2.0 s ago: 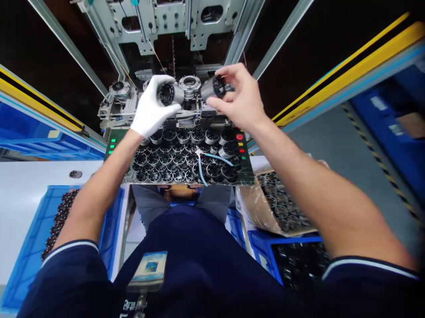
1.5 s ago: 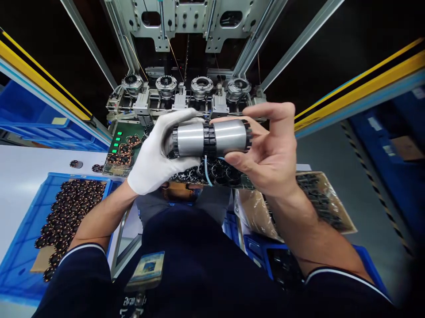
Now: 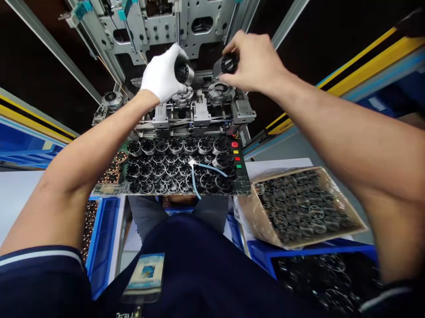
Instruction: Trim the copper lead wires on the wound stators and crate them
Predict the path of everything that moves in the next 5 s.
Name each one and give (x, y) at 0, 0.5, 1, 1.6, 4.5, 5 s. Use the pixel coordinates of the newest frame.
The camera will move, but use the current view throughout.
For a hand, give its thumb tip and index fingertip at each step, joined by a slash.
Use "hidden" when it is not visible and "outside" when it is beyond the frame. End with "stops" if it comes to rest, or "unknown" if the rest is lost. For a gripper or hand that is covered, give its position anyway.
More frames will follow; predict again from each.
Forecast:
bare steel stator core: (184, 72) (181, 85) (185, 87) (182, 93) (182, 93) hidden
bare steel stator core: (226, 64) (225, 81) (222, 83) hidden (212, 94) hidden
copper-wound stator: (101, 179) (101, 179) (101, 179) (101, 179) (142, 223) (165, 226)
left hand: (185, 97)/(184, 64) (188, 101)/(181, 80) (184, 104)/(186, 76) (105, 95)/(106, 73) (151, 227)/(148, 219) (172, 241)/(177, 215)
right hand: (220, 85)/(222, 57) (223, 88)/(221, 75) (220, 66)/(226, 80) (214, 100)/(223, 106) (242, 179)/(241, 172) (175, 228)/(165, 225)

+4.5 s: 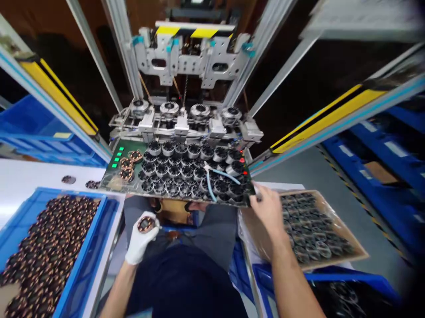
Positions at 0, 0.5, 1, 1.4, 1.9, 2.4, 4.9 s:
copper-wound stator: (146, 225) (172, 230) (155, 222) (176, 227) (173, 228) (176, 233) (187, 241)
left hand: (161, 228)/(156, 220) (186, 243)/(187, 219) (156, 212)/(159, 214) (186, 244)/(182, 220) (177, 222)/(180, 223) (186, 242)/(183, 219) (192, 248)/(195, 245)
right hand: (252, 190)/(251, 183) (190, 229)/(180, 224) (185, 260)/(187, 267) (185, 235)/(191, 254) (180, 245)/(189, 254) (186, 235)/(184, 230) (194, 249)/(201, 260)

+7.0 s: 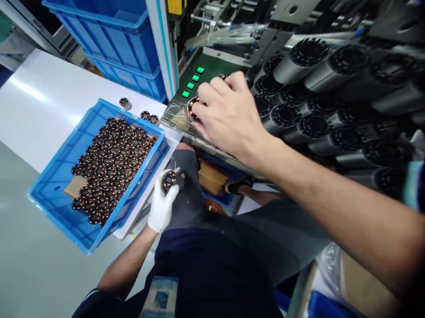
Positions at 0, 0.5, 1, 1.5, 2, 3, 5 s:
copper-wound stator: (171, 180) (210, 125) stops
copper-wound stator: (195, 110) (237, 235) (259, 219) (272, 225) (278, 232) hidden (274, 239)
left hand: (177, 184)/(173, 171) (214, 133)/(206, 112) (262, 241)/(260, 190) (298, 263)/(277, 227) (277, 257)/(279, 215) unknown
right hand: (193, 122)/(203, 125) (235, 241)/(239, 244) (257, 237)/(251, 209) (332, 274)/(322, 279) (289, 254)/(281, 261) (249, 270)/(266, 277) (280, 244)/(289, 261)

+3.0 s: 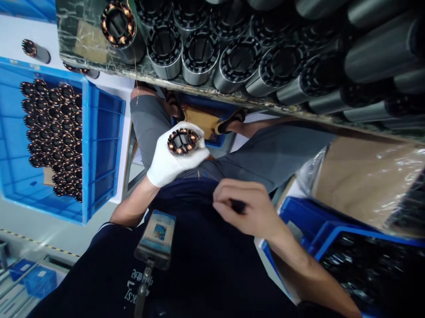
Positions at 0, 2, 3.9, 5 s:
copper-wound stator: hidden (230, 174) (117, 143) (80, 19)
copper-wound stator: outside outside outside (219, 167)
right hand: (209, 207)/(223, 209) (237, 177)/(251, 188) (115, 78)/(118, 52) (204, 178)/(213, 180)

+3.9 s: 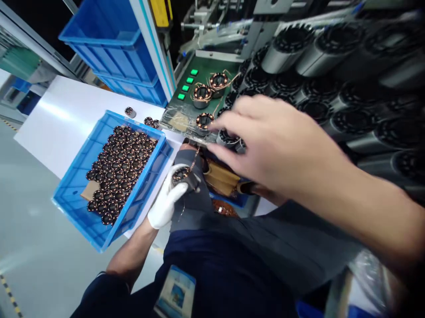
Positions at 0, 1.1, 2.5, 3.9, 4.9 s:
copper-wound stator: (184, 179) (187, 112) stops
copper-wound stator: (201, 94) (268, 225) (258, 191) (265, 216) (255, 227)
left hand: (188, 184)/(187, 169) (231, 208)/(231, 162) (293, 228)/(266, 184) (280, 239)/(281, 198) (255, 234)/(261, 225)
right hand: (210, 146)/(214, 135) (253, 232)/(263, 236) (291, 255)/(279, 251) (285, 230)/(278, 228) (278, 233)/(281, 226)

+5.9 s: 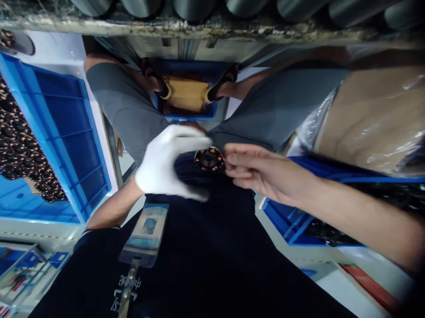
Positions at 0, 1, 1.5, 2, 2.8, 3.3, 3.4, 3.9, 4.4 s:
copper-wound stator: (209, 159) (212, 161) (142, 137) outside outside outside outside outside hidden
copper-wound stator: hidden hidden hidden hidden hidden (164, 131) (165, 131) (180, 132) (191, 135)
left hand: (213, 200)/(203, 160) (217, 167)/(225, 148) (159, 157)/(159, 120) outside (90, 134)/(87, 119) (186, 159)/(166, 78) (190, 159)/(173, 79) (216, 152)/(208, 123) (216, 144)/(192, 103)
right hand: (222, 153)/(243, 164) (245, 183)/(261, 168) unknown

